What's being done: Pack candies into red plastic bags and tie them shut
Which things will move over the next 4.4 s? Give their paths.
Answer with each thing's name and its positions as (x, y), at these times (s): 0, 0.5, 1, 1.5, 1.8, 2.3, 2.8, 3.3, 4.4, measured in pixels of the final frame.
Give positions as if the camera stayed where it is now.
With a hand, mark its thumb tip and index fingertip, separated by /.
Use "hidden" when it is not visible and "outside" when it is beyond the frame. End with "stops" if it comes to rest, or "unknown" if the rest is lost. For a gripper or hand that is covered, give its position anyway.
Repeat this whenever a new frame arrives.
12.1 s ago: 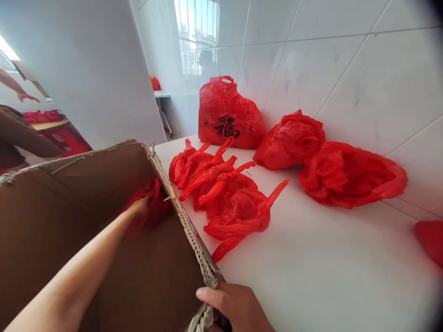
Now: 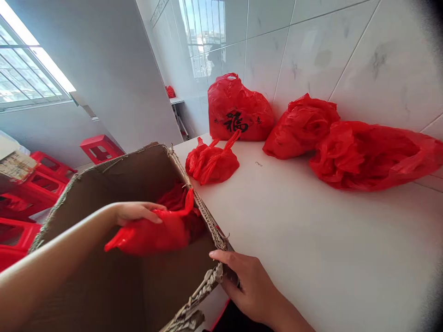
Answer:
small tied red bag: (156, 232) (187, 234) (189, 229) stops
small tied red bag: (220, 165) (220, 165) (220, 165) (217, 155) (144, 190) (194, 243) stops
small tied red bag: (206, 161) (206, 161) (206, 161) (206, 161) (206, 161) (206, 161) (206, 161) (216, 155) (195, 257)
left hand: (164, 222)/(171, 219) (193, 227)/(192, 225) unknown

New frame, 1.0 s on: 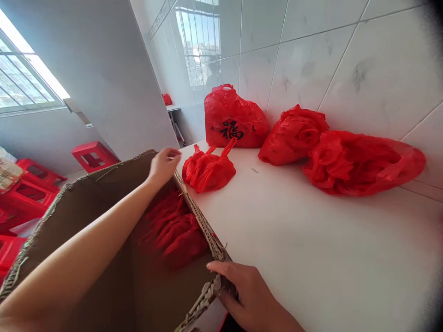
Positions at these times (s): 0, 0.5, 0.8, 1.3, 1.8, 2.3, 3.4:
small tied red bag: (217, 172) (212, 164) (140, 202) (192, 254) stops
small tied red bag: (202, 169) (202, 169) (202, 169) (202, 169) (202, 169) (213, 164) (192, 268)

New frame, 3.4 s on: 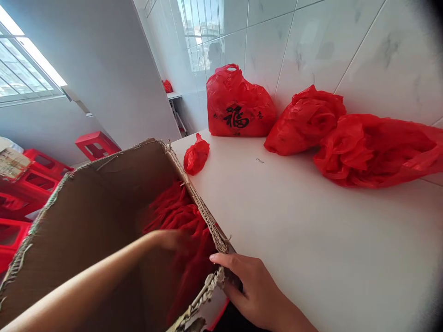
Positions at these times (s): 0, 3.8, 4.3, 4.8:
right hand: (227, 283)/(210, 259) (227, 282)/(210, 257) (225, 284)/(210, 257) (388, 254)/(361, 232)

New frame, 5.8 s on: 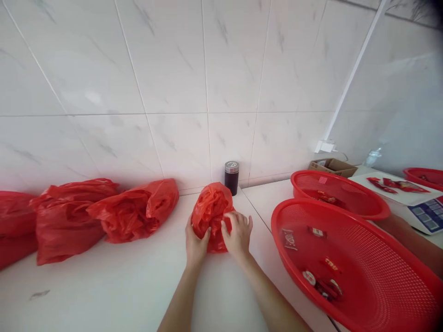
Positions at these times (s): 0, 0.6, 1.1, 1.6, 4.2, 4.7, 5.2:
bundle of red plastic bags: (213, 215) (218, 209) (211, 214) (201, 193) (208, 200) stops
empty red plastic bag: hidden hidden hidden (233, 196) hidden hidden outside
handful of wrapped candies: (323, 285) (323, 285) (323, 285) (323, 285) (323, 285) (253, 258) (248, 228)
left hand: (208, 227)/(192, 215) (210, 241)/(205, 223) unknown
right hand: (223, 222)/(223, 216) (222, 198)/(219, 197) (220, 208)/(219, 212) (266, 184)/(264, 184) (257, 239)/(254, 214) (262, 275)/(247, 258) (251, 238)/(243, 230)

